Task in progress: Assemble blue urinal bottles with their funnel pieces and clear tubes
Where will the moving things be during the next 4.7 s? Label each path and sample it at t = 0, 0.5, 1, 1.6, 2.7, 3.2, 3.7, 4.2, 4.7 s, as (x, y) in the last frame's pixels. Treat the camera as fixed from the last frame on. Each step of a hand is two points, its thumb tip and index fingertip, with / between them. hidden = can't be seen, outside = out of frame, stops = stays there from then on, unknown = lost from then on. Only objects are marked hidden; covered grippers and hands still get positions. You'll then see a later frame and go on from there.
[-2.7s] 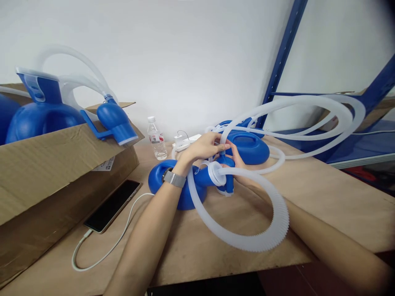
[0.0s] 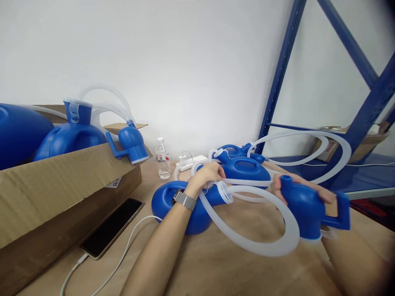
blue urinal bottle: (182, 207) (182, 207) (182, 207) (186, 205) (195, 228) stops
blue funnel piece with handle: hidden (242, 165) (230, 149) (205, 151) (203, 201) (210, 205) (219, 208) (210, 200) (210, 207)
clear corrugated tube with end cap: (262, 248) (258, 254) (253, 263) (230, 213) (256, 190) stops
clear cap with strap: hidden (228, 175) (210, 146) (185, 150) (177, 207) (176, 201) (146, 184) (180, 218) (176, 227)
white plastic ring: hidden hidden hidden hidden (180, 206) (189, 213) (201, 219) (188, 200) (187, 210)
left hand: (219, 184)/(223, 182) (220, 173)/(229, 170) (225, 152)/(217, 139) (203, 157)/(192, 142) (188, 210)/(184, 195) (181, 201)/(183, 189) (150, 181)/(155, 178) (191, 213)/(191, 213) (197, 224)/(184, 229)

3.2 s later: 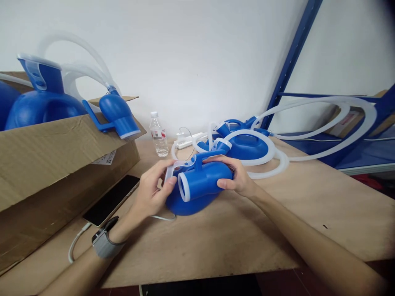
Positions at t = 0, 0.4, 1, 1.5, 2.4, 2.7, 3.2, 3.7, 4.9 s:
blue urinal bottle: (191, 201) (191, 201) (191, 201) (191, 201) (191, 201) (187, 189) (223, 195) (238, 200) (238, 200)
blue funnel piece with handle: (206, 178) (218, 181) (208, 173) (207, 181) (210, 186) (232, 181) (256, 142) (318, 153) (271, 174)
clear cap with strap: (170, 175) (137, 159) (174, 191) (169, 200) (172, 205) (148, 202) (171, 180) stops
white plastic ring: (183, 187) (196, 192) (182, 174) (181, 184) (185, 188) (162, 181) (175, 176) hidden hidden
left hand: (175, 175)/(178, 164) (141, 156)/(147, 153) (186, 186)/(186, 187) (191, 197)/(178, 202) (195, 201)/(184, 205) (169, 192)/(156, 199) (173, 179)/(169, 183) (173, 179)/(173, 177) (170, 178)/(171, 176)
right hand: (213, 185)/(202, 164) (224, 181)/(207, 168) (208, 179)/(204, 159) (210, 190)/(201, 167) (206, 211)/(198, 169) (229, 202)/(216, 164) (243, 148)/(239, 138) (311, 150)/(267, 146) (275, 166)/(283, 156)

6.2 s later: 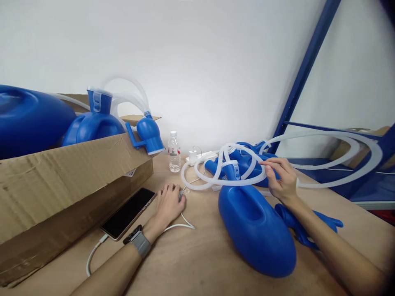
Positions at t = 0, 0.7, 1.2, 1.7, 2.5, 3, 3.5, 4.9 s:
clear corrugated tube with end cap: (231, 182) (218, 179) (218, 179) (212, 186) (212, 186) (214, 192) (207, 199) (206, 203)
left hand: (182, 194)/(181, 193) (182, 194)/(181, 192) (182, 194)/(181, 192) (182, 194)/(181, 192) (188, 190)/(190, 176) (214, 173)/(216, 165) (201, 153)/(203, 160) (219, 167)/(213, 176)
right hand: (268, 165)/(258, 166) (228, 172)/(238, 174) (227, 174)/(239, 173) (230, 176)/(235, 178) (214, 182)/(211, 154) (212, 189)/(212, 150) (211, 191)/(208, 153) (212, 191)/(207, 177)

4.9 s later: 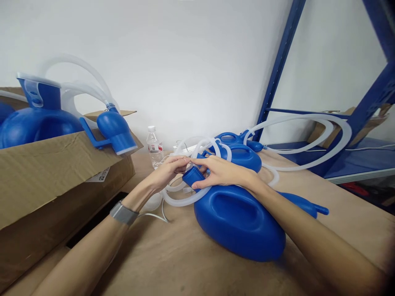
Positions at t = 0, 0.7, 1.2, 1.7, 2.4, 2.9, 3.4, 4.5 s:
blue urinal bottle: (238, 220) (240, 221) (236, 223) (226, 212) (228, 207) (230, 202) (230, 203) (227, 205)
clear corrugated tube with end cap: (185, 201) (187, 191) (192, 165) (199, 164) (209, 163) stops
white plastic ring: (187, 168) (159, 198) (171, 203) (171, 203) (175, 203) (176, 210) hidden (188, 180)
left hand: (195, 161)/(191, 171) (156, 206)/(157, 203) (184, 188)/(169, 198) unknown
right hand: (191, 187)/(186, 172) (208, 178)/(220, 181) (197, 156)/(200, 164) (185, 194)/(178, 171) (198, 207)/(186, 172) (209, 183)/(206, 166) (213, 195)/(207, 172) (207, 195)/(203, 167)

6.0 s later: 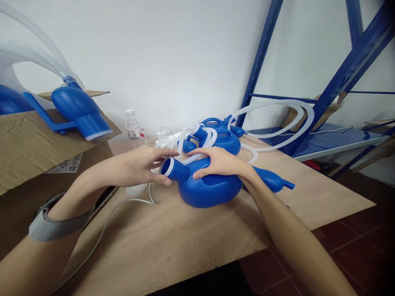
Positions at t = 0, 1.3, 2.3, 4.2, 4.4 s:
blue urinal bottle: (209, 183) (209, 184) (204, 174) (205, 181) (205, 181)
blue funnel piece with handle: (268, 180) (268, 180) (268, 180) (179, 174) (202, 144)
clear cap with strap: (136, 190) (136, 190) (136, 190) (136, 190) (144, 183)
white plastic ring: (168, 167) (168, 169) (165, 157) hidden (169, 159)
left hand: (177, 180)/(180, 157) (164, 181)/(175, 164) (175, 167)/(174, 150) unknown
right hand: (191, 177)/(186, 154) (190, 177)/(186, 155) (200, 157)/(202, 133) (198, 154)/(168, 157) (225, 130)/(195, 131)

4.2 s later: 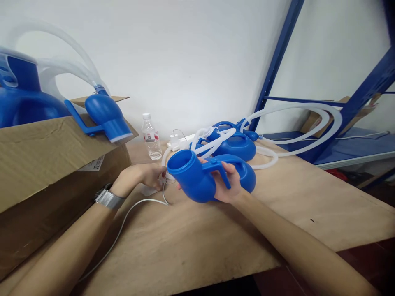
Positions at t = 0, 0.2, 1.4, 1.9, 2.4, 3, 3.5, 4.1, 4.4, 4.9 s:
blue funnel piece with handle: (194, 178) (218, 149) (208, 155) (207, 152) (206, 152) (209, 156) (206, 161) (216, 167) (261, 157) (274, 168)
clear cap with strap: (149, 188) (161, 185) (157, 198) (157, 198) (157, 198) (157, 198) (157, 198) (157, 198) (157, 198) (154, 199)
white plastic ring: hidden (171, 175) hidden (213, 241) (179, 137) (190, 148) (187, 158) (196, 169) (238, 153) (261, 158)
right hand: (216, 159)/(185, 160) (243, 135)/(210, 135) (233, 136)/(205, 135) (222, 155)/(206, 137) (219, 152)/(205, 136) (221, 153)/(204, 140) (214, 155)/(203, 145) (222, 155)/(206, 148) (264, 158)/(258, 145) (281, 154)/(272, 154)

